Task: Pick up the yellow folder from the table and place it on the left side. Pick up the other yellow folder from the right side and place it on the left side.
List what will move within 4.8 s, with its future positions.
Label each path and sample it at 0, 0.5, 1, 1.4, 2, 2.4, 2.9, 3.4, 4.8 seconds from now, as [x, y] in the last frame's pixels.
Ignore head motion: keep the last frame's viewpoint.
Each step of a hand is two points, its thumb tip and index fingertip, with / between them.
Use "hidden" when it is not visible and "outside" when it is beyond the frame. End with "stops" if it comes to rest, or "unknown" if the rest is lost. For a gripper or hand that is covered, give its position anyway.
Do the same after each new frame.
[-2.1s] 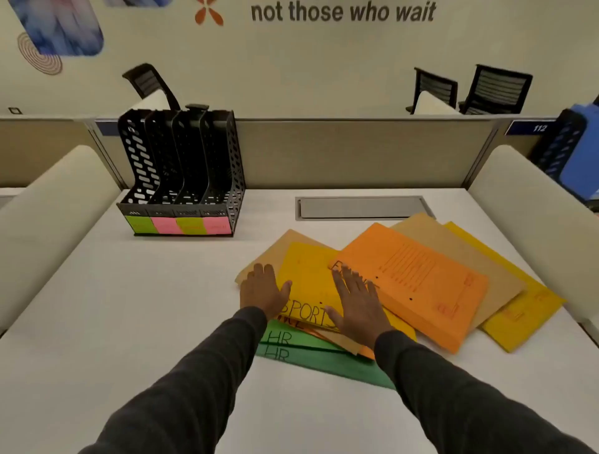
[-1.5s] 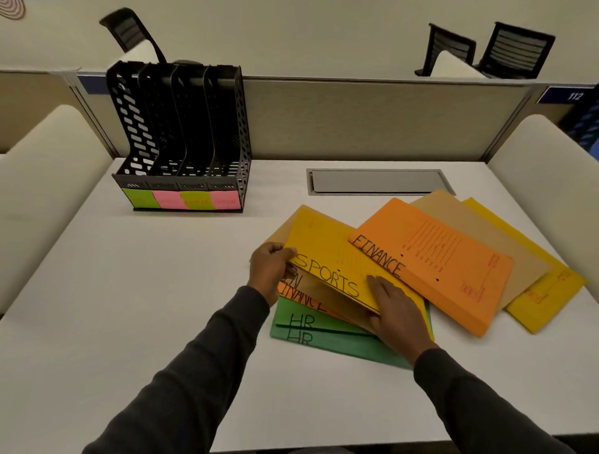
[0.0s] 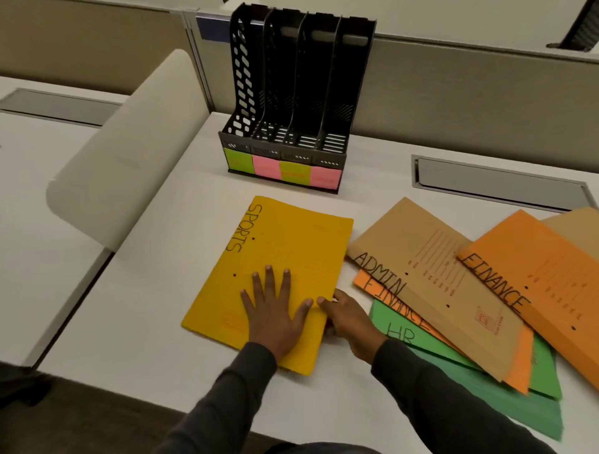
yellow SPORTS folder: [273, 276] [217, 264] [211, 263] stops
yellow SPORTS folder: outside outside outside outside outside outside outside outside [536, 278]
orange FINANCE folder: [543, 286] [543, 286] [543, 286] [543, 286] [538, 284] [520, 275] [526, 275] [516, 255] [481, 275]
brown ADMIN folder: [435, 281] [435, 281] [435, 281] [489, 300] [445, 287] [400, 266] stops
left hand: [304, 299]/[278, 272] [251, 293]/[225, 264] [364, 278]/[335, 250] [427, 287]/[399, 275] [540, 345]/[515, 284] [586, 380]/[558, 325] [581, 372]/[557, 324] [561, 336]/[555, 300] [516, 301]/[500, 283]
right hand: [318, 295]/[318, 289] [328, 304]/[332, 292] [429, 329]/[424, 322] [581, 370]/[586, 357] outside outside outside outside [583, 338]/[554, 329]

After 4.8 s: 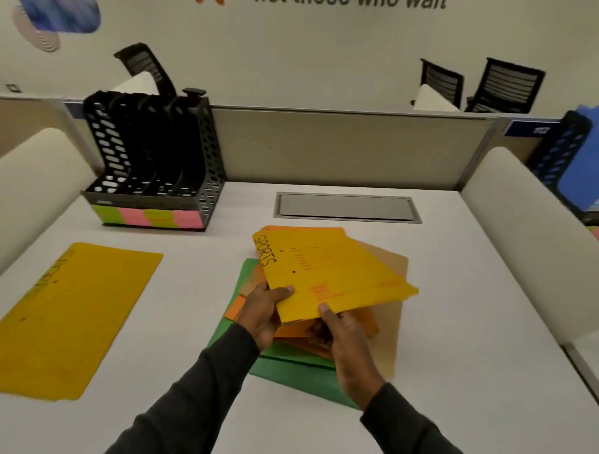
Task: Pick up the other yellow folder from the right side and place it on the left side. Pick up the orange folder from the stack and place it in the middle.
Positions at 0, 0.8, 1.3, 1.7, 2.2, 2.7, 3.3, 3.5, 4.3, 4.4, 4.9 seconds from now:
yellow SPORTS folder: [328, 271] [118, 302] [94, 309] [72, 309] stops
orange FINANCE folder: [323, 323] [323, 323] [323, 323] [323, 323] [323, 323] [364, 288] [371, 286] [324, 291] [223, 308] stops
left hand: [289, 290]/[288, 279] [25, 326]/[22, 315] outside [100, 307]/[87, 289] [237, 310]/[223, 305] [319, 324]/[303, 318] [331, 314]/[326, 310] [266, 316]/[264, 309] [202, 337]/[186, 305] [219, 349]/[209, 311] [318, 337]/[309, 321]
right hand: [319, 307]/[311, 306] [184, 347]/[190, 332] [176, 353]/[188, 332] [187, 349]/[194, 330] [270, 360]/[282, 316] [355, 363]/[364, 319] [354, 345]/[362, 316] [330, 343]/[344, 311] [279, 350]/[297, 324] [293, 347]/[308, 324] [342, 347]/[352, 326]

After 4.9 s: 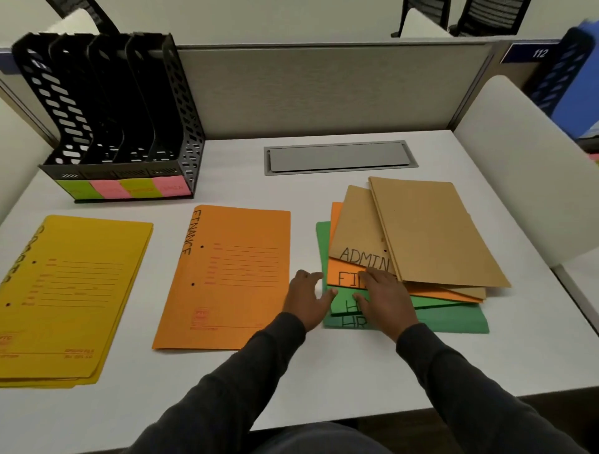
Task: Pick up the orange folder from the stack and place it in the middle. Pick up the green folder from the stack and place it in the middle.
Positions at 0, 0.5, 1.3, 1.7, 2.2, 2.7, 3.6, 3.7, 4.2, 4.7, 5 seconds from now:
orange FINANCE folder: [229, 276] [229, 276] [229, 276] [229, 276] [229, 276] [214, 216] [214, 285] [211, 283] hidden hidden hidden
orange FINANCE folder: [360, 276] [373, 275] [363, 225] [264, 239] [231, 277] [207, 220] [211, 283] [208, 280] stops
pair of green HR folders: [412, 309] [412, 309] [412, 309] [412, 309] [412, 309] [412, 309] [412, 309] [412, 309] [412, 309] [398, 284] [405, 278]
left hand: [333, 290]/[321, 277] [346, 272]/[333, 279] [368, 282]/[349, 250] [215, 243]/[207, 225] [201, 268]/[183, 268] [153, 235]/[151, 218] [160, 287]/[154, 281] [158, 288]/[148, 280] [233, 285]/[222, 269] [344, 296]/[335, 302] [357, 290]/[356, 292]
right hand: [356, 296]/[363, 276] [373, 297]/[376, 274] [321, 215]/[319, 195] [255, 224]/[277, 202] [255, 293]/[283, 274] [259, 236]/[272, 228] [257, 292]/[266, 278] [254, 292]/[263, 278] [274, 296]/[281, 284] [369, 318]/[383, 286] [386, 307]/[396, 278]

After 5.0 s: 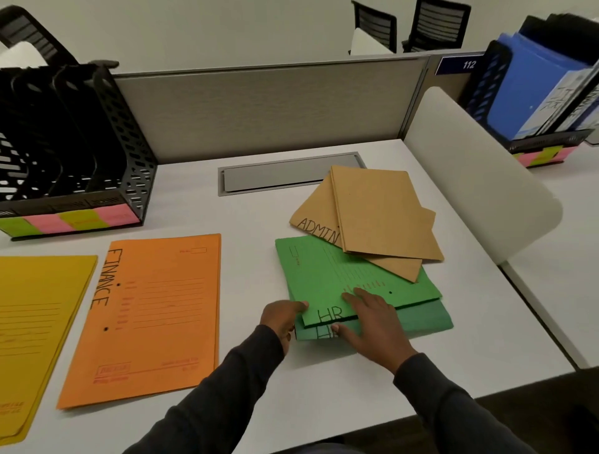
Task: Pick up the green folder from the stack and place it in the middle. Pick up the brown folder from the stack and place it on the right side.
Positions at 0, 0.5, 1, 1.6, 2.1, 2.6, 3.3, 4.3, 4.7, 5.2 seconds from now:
pair of green HR folders: [358, 288] [329, 245] [311, 243] [311, 286] [308, 287] [308, 232] [293, 288] [308, 281] stops
brown ADMIN folder: [382, 212] [382, 212] [382, 212] [382, 212] [382, 212] [382, 212] [382, 212] [382, 212] [388, 194] [368, 166]
left hand: [304, 307]/[303, 309] [286, 218]/[288, 220] [292, 252]/[298, 236] [260, 252]/[272, 253] [266, 271]/[256, 254] [263, 256]/[252, 235] [247, 289]/[230, 281] [316, 307]/[298, 277] [316, 307]/[299, 277] [306, 258]/[269, 230]
right hand: [334, 322]/[345, 290] [345, 311]/[351, 256] [292, 294]/[315, 243] [270, 307]/[287, 258] [337, 269]/[358, 246] [352, 239]/[355, 229] [343, 289]/[340, 280] [352, 238]/[368, 212] [370, 212]/[370, 200] [456, 104]/[446, 107]

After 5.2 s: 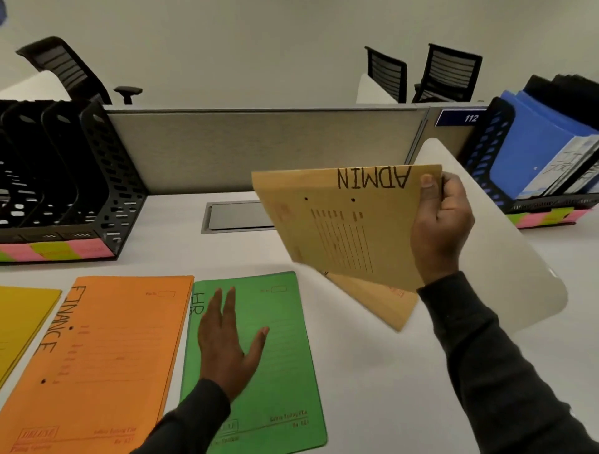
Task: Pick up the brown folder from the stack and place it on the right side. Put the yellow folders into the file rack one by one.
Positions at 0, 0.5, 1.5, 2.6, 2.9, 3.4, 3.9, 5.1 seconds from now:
brown ADMIN folder: [379, 298] [379, 298] [368, 258] [304, 263] [298, 272] [330, 282] [390, 323] [408, 317]
brown ADMIN folder: [346, 225] [297, 252] [232, 354] [285, 298] [295, 271] [329, 293] [392, 336] hidden
left hand: [264, 327]/[230, 288] [239, 262]/[235, 251] [180, 357]/[181, 367] [243, 319]/[234, 294] [242, 334]/[231, 300] [280, 334]/[268, 316] [355, 343]/[335, 320] [132, 358]/[123, 336]
right hand: [433, 178]/[424, 178] [346, 166]/[341, 158] [376, 310]/[373, 279] [347, 262]/[359, 251] [349, 292]/[352, 274] [389, 293]/[392, 285] [449, 326]/[446, 313] [186, 365]/[211, 328]

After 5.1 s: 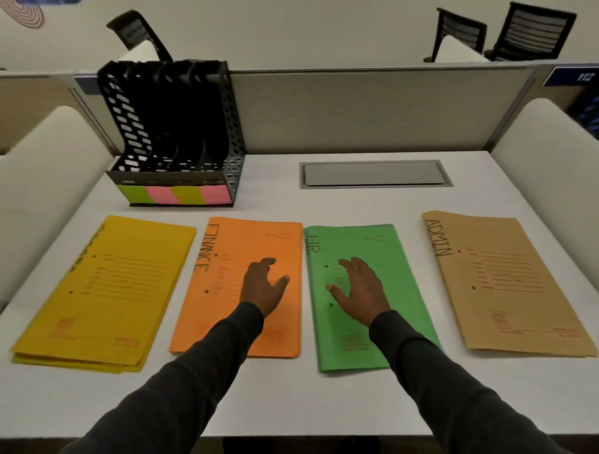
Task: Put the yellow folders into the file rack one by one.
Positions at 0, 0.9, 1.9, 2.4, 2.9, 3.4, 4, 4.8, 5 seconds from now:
yellow SPORTS folder: [112, 288] [112, 288] [130, 285] [94, 250] [93, 200] [52, 92] [81, 71] [130, 96] [133, 108]
left hand: [280, 277]/[266, 261] [185, 276]/[166, 253] [89, 273]/[61, 289] [43, 238]/[28, 245] [28, 228]/[24, 232] [16, 150]/[13, 155] [84, 124]/[77, 111] [133, 144]/[131, 133] [141, 156]/[144, 144]
right hand: [324, 286]/[337, 261] [265, 284]/[280, 256] [134, 297]/[162, 284] [132, 290]/[158, 275] [147, 262]/[168, 245] [66, 99]/[111, 108] outside/[94, 26] [106, 24]/[125, 68] [85, 43]/[126, 71]

